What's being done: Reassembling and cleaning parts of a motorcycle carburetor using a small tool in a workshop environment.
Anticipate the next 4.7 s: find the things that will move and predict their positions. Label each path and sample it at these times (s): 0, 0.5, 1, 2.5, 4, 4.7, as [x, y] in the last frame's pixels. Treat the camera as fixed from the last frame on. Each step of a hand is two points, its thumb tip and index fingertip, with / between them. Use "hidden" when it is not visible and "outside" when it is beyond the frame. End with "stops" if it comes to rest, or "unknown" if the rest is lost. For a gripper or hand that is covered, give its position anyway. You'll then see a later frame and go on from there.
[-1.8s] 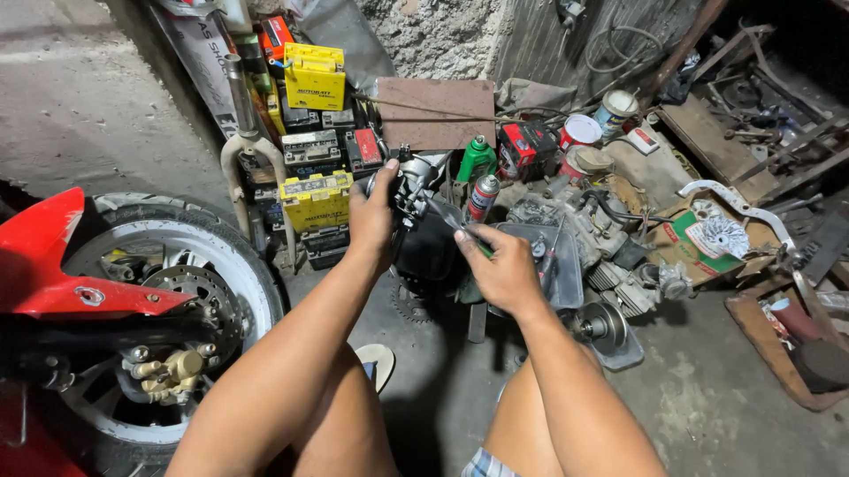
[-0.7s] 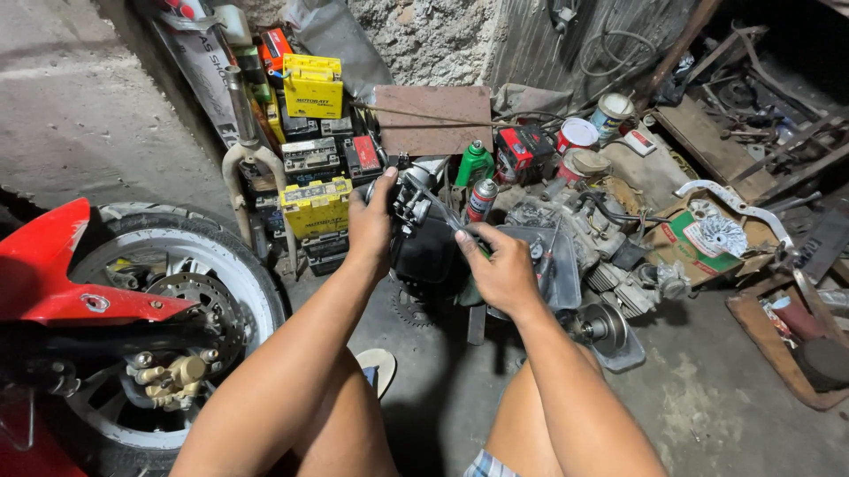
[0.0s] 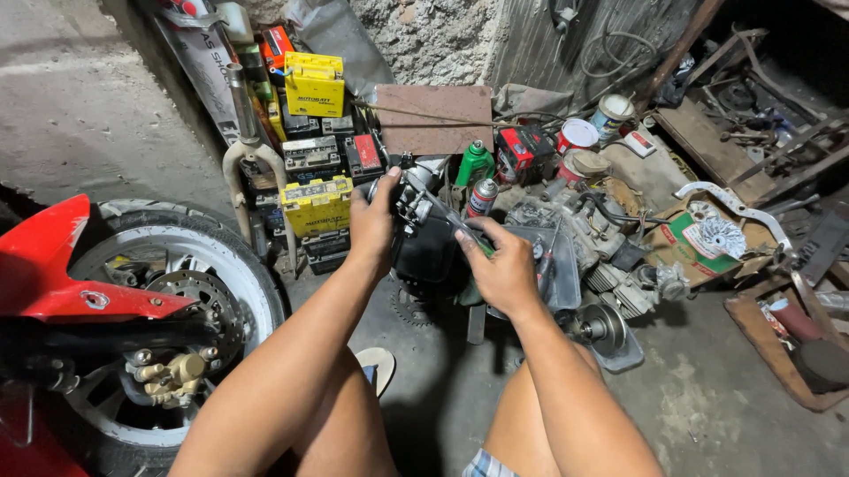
small green-handled brush: [464, 229] [461, 227] [460, 227] [458, 230] [458, 221] [445, 218]
left hand: [392, 173]/[378, 189] [394, 171]/[380, 187] [387, 172]/[374, 187] [381, 178]/[367, 190] [401, 154]/[389, 172] [394, 163]/[388, 182]
right hand: [462, 237]/[460, 228] [463, 239]/[464, 231] [460, 241]/[457, 236] [461, 247]/[457, 235] [457, 229]/[456, 220] [438, 219]/[436, 213]

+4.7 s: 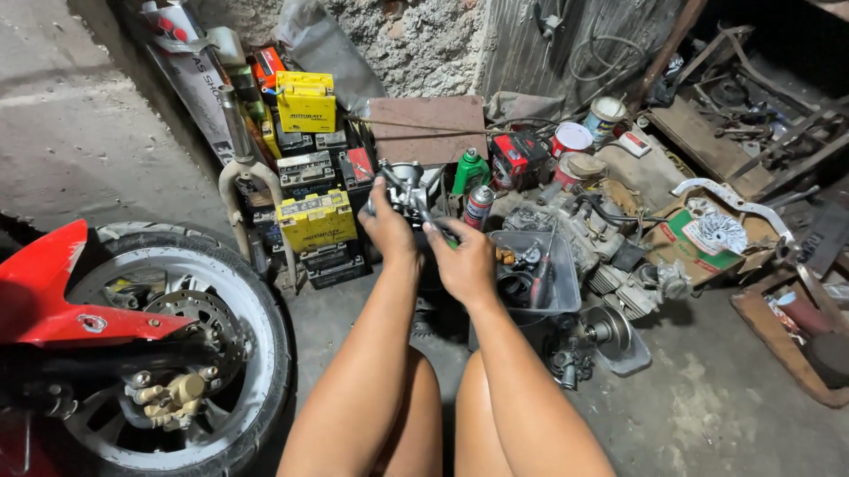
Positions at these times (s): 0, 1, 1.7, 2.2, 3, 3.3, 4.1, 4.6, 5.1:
silver metal carburetor: [406, 196] [393, 207] [406, 208] [416, 208] [396, 196] stops
small green-handled brush: [436, 225] [448, 228] [462, 233] [466, 231] [451, 241] [459, 231] [461, 228] [464, 244] [455, 231]
left hand: [383, 174]/[379, 193] [381, 189]/[356, 203] [399, 184]/[372, 199] [411, 184]/[382, 196] [384, 182]/[359, 199] [384, 182]/[363, 197] [384, 185]/[359, 193] stops
right hand: [430, 227]/[428, 221] [456, 247]/[455, 236] [471, 251]/[469, 242] [468, 245]/[470, 235] [453, 253]/[456, 248] [460, 245]/[461, 236] [475, 241]/[470, 237] [475, 254]/[472, 250] [461, 239]/[456, 239]

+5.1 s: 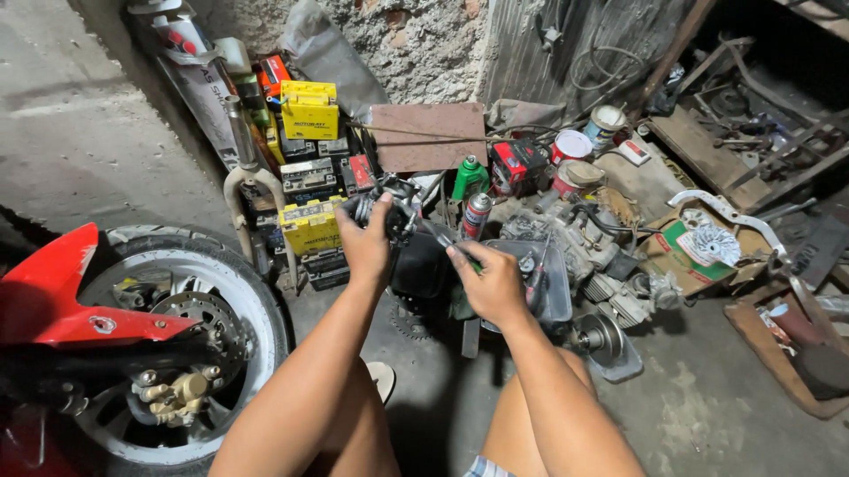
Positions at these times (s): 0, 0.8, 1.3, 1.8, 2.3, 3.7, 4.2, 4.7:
silver metal carburetor: [393, 212] [379, 210] [387, 214] [384, 214] [390, 220] [405, 222] [397, 224] [406, 233]
left hand: [386, 197]/[359, 202] [350, 189]/[368, 191] [366, 193]/[366, 203] [360, 197]/[351, 208] [372, 201]/[360, 207] [390, 200]/[378, 210] [391, 200]/[375, 209] [400, 207]/[382, 213]
right hand: [452, 250]/[448, 251] [469, 243]/[457, 239] [460, 267]/[454, 261] [468, 263]/[465, 256] [449, 248]/[444, 244] [470, 254]/[466, 247] [450, 249]/[447, 241] [454, 253]/[451, 245]

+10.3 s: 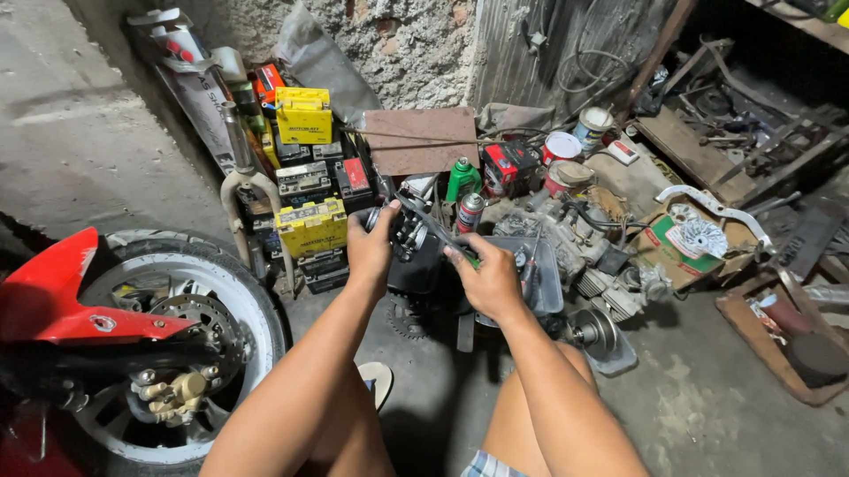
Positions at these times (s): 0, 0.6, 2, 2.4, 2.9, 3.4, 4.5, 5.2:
left hand: [402, 203]/[383, 215] [400, 200]/[381, 212] [397, 199]/[380, 212] [397, 200]/[379, 212] [402, 200]/[386, 209] [394, 199]/[381, 210] [392, 202]/[379, 211] [367, 197]/[369, 218]

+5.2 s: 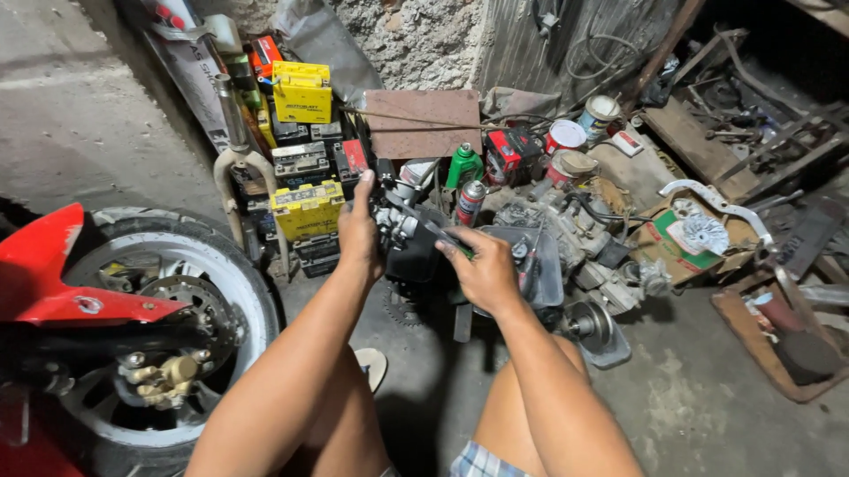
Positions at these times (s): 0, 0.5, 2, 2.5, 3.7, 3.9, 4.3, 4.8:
silver metal carburetor: [394, 217] [386, 214] [407, 206] [390, 210] [371, 202] [359, 201] stops
small green-handled brush: [439, 232] [440, 228] [470, 238] [449, 226] [464, 220] [475, 207] [437, 266] [440, 265]
left hand: [368, 182]/[368, 204] [354, 180]/[378, 187] [372, 173]/[383, 181] [351, 171]/[374, 171] [326, 165]/[372, 169] [314, 156]/[360, 165] [311, 160]/[358, 167] [320, 163]/[366, 172]
right hand: [442, 245]/[439, 235] [443, 241]/[443, 234] [473, 249]/[472, 239] [463, 244]/[458, 228] [467, 228]/[466, 217] [482, 225]/[483, 219] [448, 272]/[457, 268] [447, 270]/[458, 271]

